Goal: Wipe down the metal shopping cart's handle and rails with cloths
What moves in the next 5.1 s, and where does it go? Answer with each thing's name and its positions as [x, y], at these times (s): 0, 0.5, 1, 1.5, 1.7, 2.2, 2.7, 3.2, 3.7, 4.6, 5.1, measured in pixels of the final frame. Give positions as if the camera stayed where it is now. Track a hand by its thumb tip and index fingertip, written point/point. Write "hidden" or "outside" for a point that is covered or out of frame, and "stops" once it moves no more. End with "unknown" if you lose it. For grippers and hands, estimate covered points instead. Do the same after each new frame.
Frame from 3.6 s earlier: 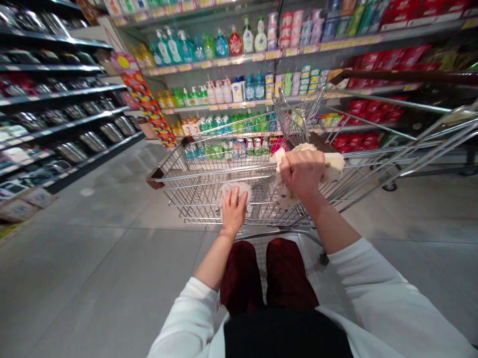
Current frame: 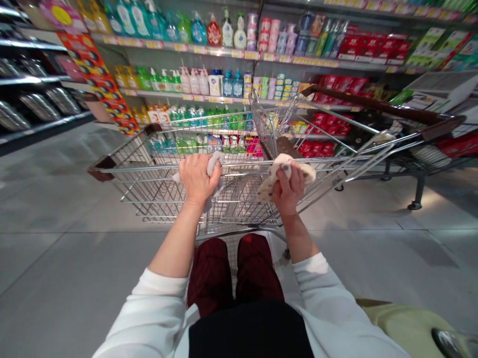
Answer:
light grey cloth: [211, 164] [211, 164] [209, 168] [203, 164] [196, 166] [245, 157] [241, 163] stops
cream spotted cloth: [285, 174] [264, 204] [283, 189] [269, 208] [265, 209] [257, 208] [291, 170] [264, 201] [293, 177] [316, 177] [289, 200]
metal shopping cart: [235, 167] [234, 168] [231, 169] [226, 169] [225, 169] [219, 170] stops
left hand: [217, 163]/[214, 163] [218, 163]/[214, 162] [215, 164]/[211, 164] [206, 159]/[203, 165] [198, 157]/[195, 165] [257, 151]/[248, 154] [250, 154]/[242, 157] stops
right hand: [279, 181]/[273, 172] [264, 204]/[256, 201] [284, 191]/[279, 185] [270, 208]/[261, 201] [264, 210]/[255, 202] [261, 206]/[250, 199] [278, 177]/[279, 168] [265, 203]/[258, 199] [286, 184]/[284, 175] [300, 182]/[301, 174] [298, 198]/[298, 191]

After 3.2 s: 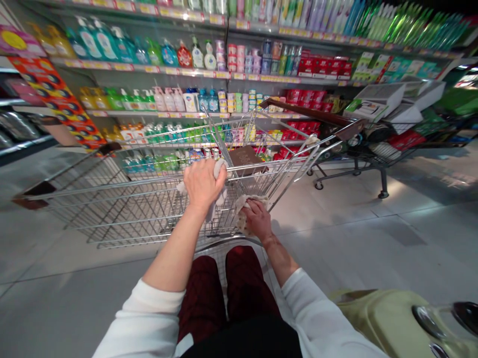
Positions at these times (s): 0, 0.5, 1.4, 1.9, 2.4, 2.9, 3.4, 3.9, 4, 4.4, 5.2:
light grey cloth: [217, 174] [217, 173] [216, 175] [217, 174] [216, 173] [217, 174] [220, 167] [215, 163] [215, 163] [206, 199] [216, 219]
cream spotted cloth: [247, 210] [271, 183] [291, 181] [270, 206] [269, 208] [267, 210] [265, 201] [260, 193] [258, 193] [264, 190] [274, 195]
metal shopping cart: [196, 184] [195, 184] [194, 184] [195, 184] [196, 184] [199, 181] [206, 173] [209, 169] [207, 170] [205, 170] [212, 167]
left hand: [223, 167]/[216, 171] [222, 167]/[216, 172] [222, 168]/[215, 171] [223, 167]/[216, 171] [223, 168]/[217, 171] [224, 166]/[218, 168] [226, 158]/[219, 159] [223, 150]/[216, 151] [220, 153]/[217, 150] [209, 202]/[213, 194] [217, 209]/[209, 201]
right hand: [249, 212]/[241, 209] [265, 191]/[262, 182] [278, 187]/[278, 180] [278, 203]/[277, 196] unknown

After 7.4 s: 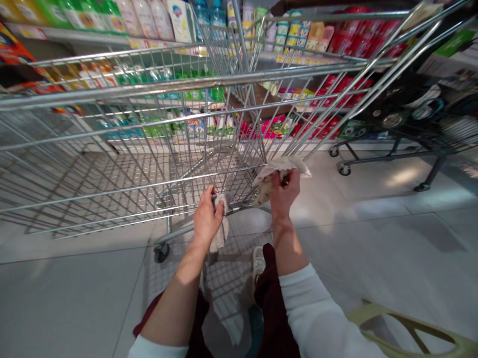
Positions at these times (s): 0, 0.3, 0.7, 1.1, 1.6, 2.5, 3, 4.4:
light grey cloth: [220, 223] [220, 223] [220, 226] [218, 230] [216, 235] [212, 242] [210, 247] [188, 241]
cream spotted cloth: [278, 172] [263, 188] [255, 190] [262, 183] [254, 190] [247, 186] hidden [228, 193]
metal shopping cart: [209, 137] [208, 136] [207, 137] [209, 136] [208, 136] [207, 137] [206, 137] [191, 137]
left hand: [221, 202]/[214, 186] [221, 202]/[214, 186] [221, 202]/[215, 185] [221, 205]/[215, 185] [222, 208]/[216, 185] [222, 215]/[216, 186] [221, 218]/[215, 187] [188, 221]/[181, 199]
right hand: [277, 174]/[279, 175] [258, 191]/[261, 186] [257, 188]/[257, 188] [252, 186]/[249, 185] [248, 193]/[242, 190] [243, 189]/[235, 186] unknown

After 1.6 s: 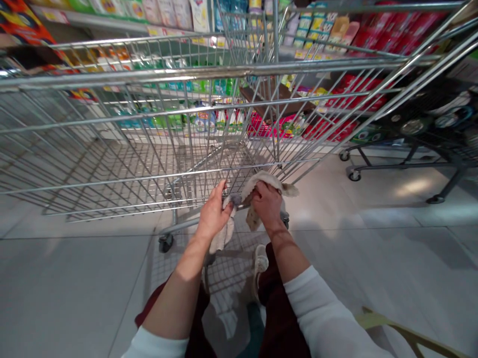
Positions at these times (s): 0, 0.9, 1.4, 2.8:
light grey cloth: [223, 230] [218, 237] [216, 242] [195, 234]
cream spotted cloth: [263, 188] [257, 184] hidden [237, 189]
metal shopping cart: [222, 129] [220, 131] [220, 130] [204, 129]
left hand: [230, 204]/[225, 180] [230, 211]/[226, 181] [228, 214]/[225, 183] [196, 214]/[189, 191]

